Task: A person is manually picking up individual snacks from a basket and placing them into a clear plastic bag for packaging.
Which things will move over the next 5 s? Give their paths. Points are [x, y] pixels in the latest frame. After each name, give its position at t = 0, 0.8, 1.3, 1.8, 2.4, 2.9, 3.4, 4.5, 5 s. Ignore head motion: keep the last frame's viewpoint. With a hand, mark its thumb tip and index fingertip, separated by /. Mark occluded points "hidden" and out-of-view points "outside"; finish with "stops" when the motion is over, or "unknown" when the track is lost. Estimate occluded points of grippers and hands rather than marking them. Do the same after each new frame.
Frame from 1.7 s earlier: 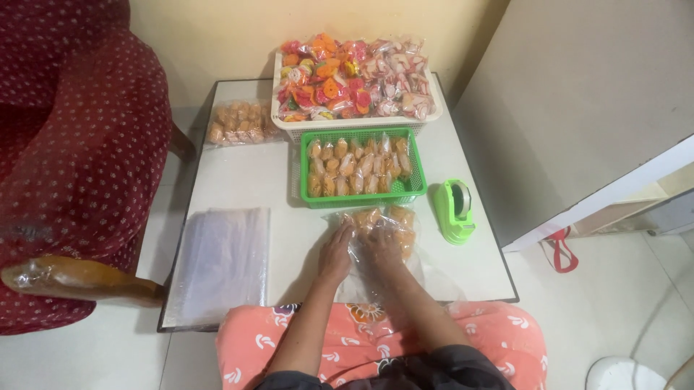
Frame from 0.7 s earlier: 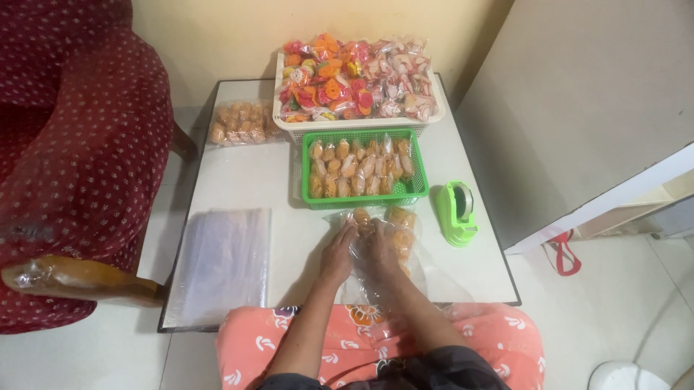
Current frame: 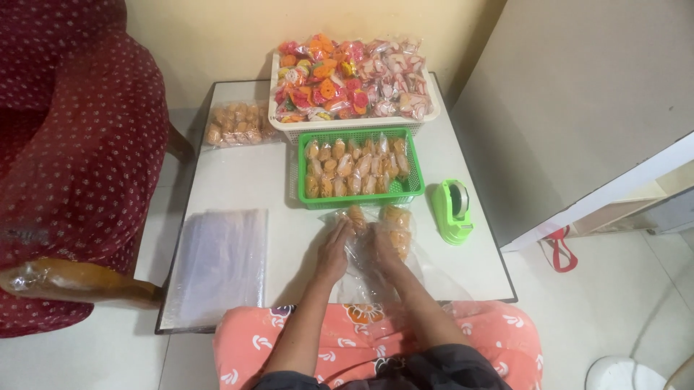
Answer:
wrapped golden snack: [399, 238] [399, 238] [399, 238] [399, 238] [399, 238] [399, 238] hidden [382, 234] [383, 239]
left hand: [339, 248]/[351, 223] [359, 242]/[337, 218] [336, 233]/[330, 212] [343, 233]/[352, 215] [339, 234]/[358, 216] stops
right hand: [375, 221]/[366, 230] [369, 218]/[365, 219] [360, 220]/[355, 225] [364, 216]/[362, 220] [365, 222]/[360, 220] [363, 219]/[358, 220] [381, 257]/[384, 244] [383, 242]/[391, 232] [391, 227]/[386, 224]

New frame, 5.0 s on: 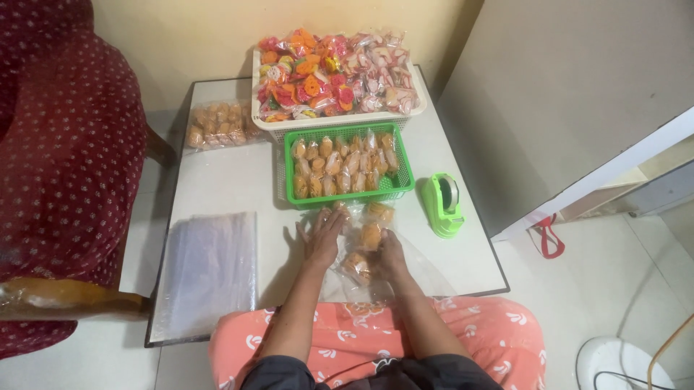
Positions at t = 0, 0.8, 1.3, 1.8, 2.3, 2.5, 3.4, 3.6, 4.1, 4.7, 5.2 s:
wrapped golden snack: [370, 236] [357, 218] [353, 207] stops
left hand: [327, 234]/[344, 217] [327, 230]/[342, 216] [329, 228]/[341, 216] [331, 228]/[342, 214] [326, 231]/[340, 213] [327, 228]/[343, 206] [335, 228]/[355, 214] stops
right hand: [377, 224]/[373, 221] [357, 222]/[365, 219] [363, 211]/[357, 211] [353, 232]/[353, 211] [350, 236]/[343, 223] [348, 239]/[343, 216] [348, 241]/[356, 215] [358, 221]/[356, 213] [361, 225]/[372, 212] [361, 256]/[362, 222] [372, 247]/[360, 222]

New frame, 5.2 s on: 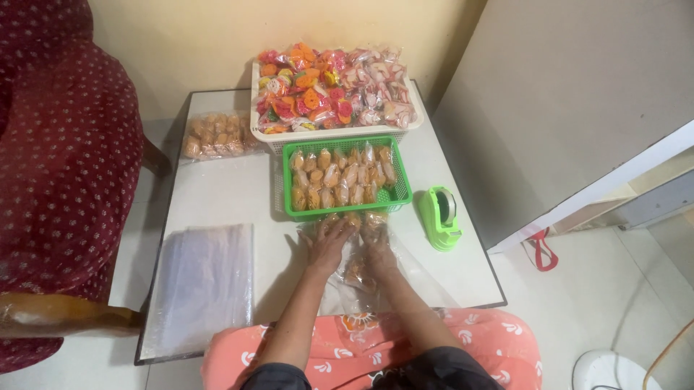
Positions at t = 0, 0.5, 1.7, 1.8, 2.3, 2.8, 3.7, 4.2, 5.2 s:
right hand: [371, 261]/[359, 236] [364, 249]/[359, 242] [362, 268]/[375, 234] [361, 264]/[378, 236] [366, 258]/[369, 230] [367, 266]/[367, 239] [363, 237]/[369, 221] [355, 241]/[362, 221] [366, 260]/[372, 240]

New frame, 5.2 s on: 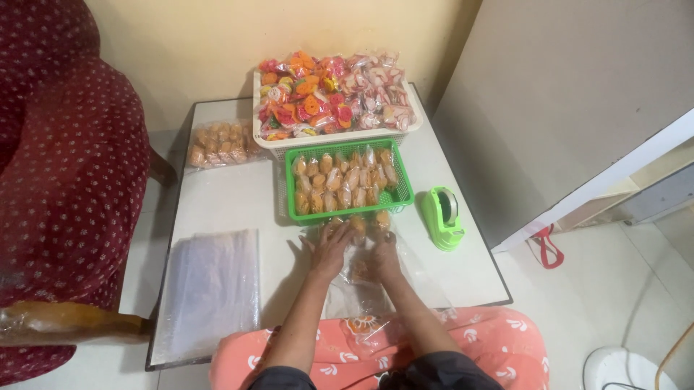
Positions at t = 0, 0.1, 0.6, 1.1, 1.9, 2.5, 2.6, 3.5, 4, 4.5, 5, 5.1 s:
wrapped golden snack: [361, 271] [361, 271] [363, 267] [364, 261] [372, 235] [371, 234] [371, 232] [370, 224] stops
left hand: [334, 248]/[355, 233] [334, 247]/[356, 233] [335, 250]/[355, 234] [335, 250]/[357, 233] [334, 249]/[356, 233] [329, 259]/[316, 249] [334, 255]/[320, 251] [330, 255]/[329, 258] [329, 253]/[329, 256] [327, 256]/[331, 258] [324, 254]/[326, 254] [323, 254]/[323, 253]
right hand: [370, 263]/[376, 243] [373, 260]/[375, 239] [367, 267]/[371, 253] [365, 267]/[370, 249] [381, 239]/[389, 235] [362, 257]/[369, 249] [363, 257]/[370, 245] [380, 245]/[379, 236] [369, 245]/[370, 229] [337, 273]/[332, 247] [343, 270]/[343, 262] [356, 272]/[354, 263]

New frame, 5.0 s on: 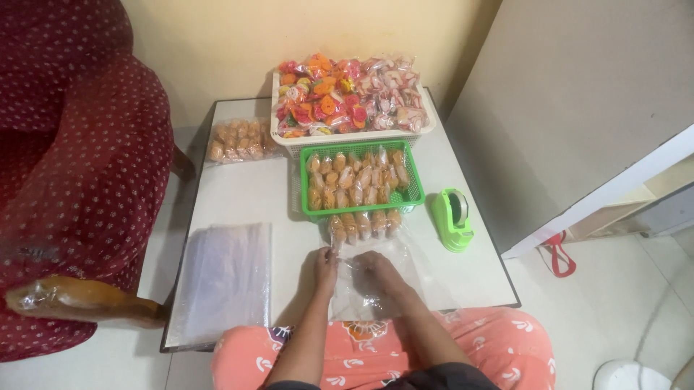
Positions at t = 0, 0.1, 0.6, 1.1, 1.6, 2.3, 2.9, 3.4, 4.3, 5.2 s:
clear plastic bag: [369, 268] [369, 268] [370, 266] [370, 264] [370, 248] [367, 247] [369, 249] [372, 250] [368, 255] [375, 257]
wrapped golden snack: [384, 194] [384, 194] [384, 194] [384, 194] [384, 194] [383, 192] [397, 201] [385, 253] [354, 251] [347, 251]
left hand: [333, 249]/[334, 249] [332, 249]/[332, 248] [337, 251]/[331, 246] [362, 257]/[350, 242] [375, 266]/[364, 248] [367, 255]/[362, 249] [365, 254]/[360, 250] [373, 270]/[370, 264] [376, 289]/[374, 284] [350, 271]/[342, 263]
right hand: [351, 263]/[351, 257] [364, 266]/[361, 258] [407, 299]/[386, 281] [366, 288]/[361, 258] [429, 201]/[414, 192] [379, 194]/[382, 184] [407, 211]/[418, 189] [393, 266]/[394, 251] [360, 262]/[357, 250] [356, 262]/[357, 254]

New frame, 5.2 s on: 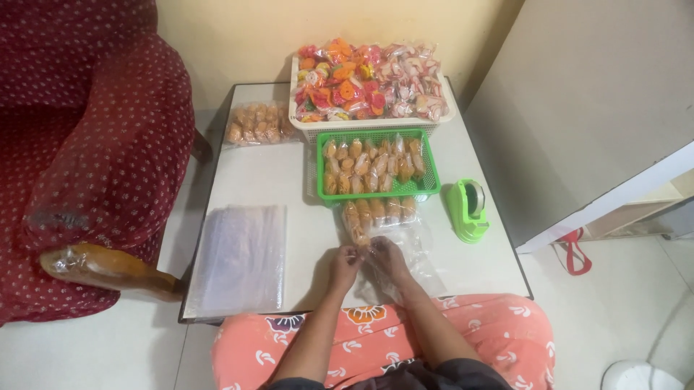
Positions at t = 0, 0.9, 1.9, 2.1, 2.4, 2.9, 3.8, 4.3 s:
wrapped golden snack: [385, 183] [385, 183] [382, 184] [383, 183] [410, 176] [433, 287] [382, 234] [371, 230]
left hand: [362, 257]/[354, 249] [356, 253]/[363, 242] [361, 253]/[368, 243] [360, 252]/[368, 242] [359, 252]/[366, 241] stops
right hand: [368, 247]/[370, 240] [394, 272]/[390, 256] [376, 190]/[374, 184] [384, 185]/[381, 180] [421, 181]/[417, 172] [445, 290]/[433, 287] [391, 239]/[388, 239] [380, 242]/[378, 239]

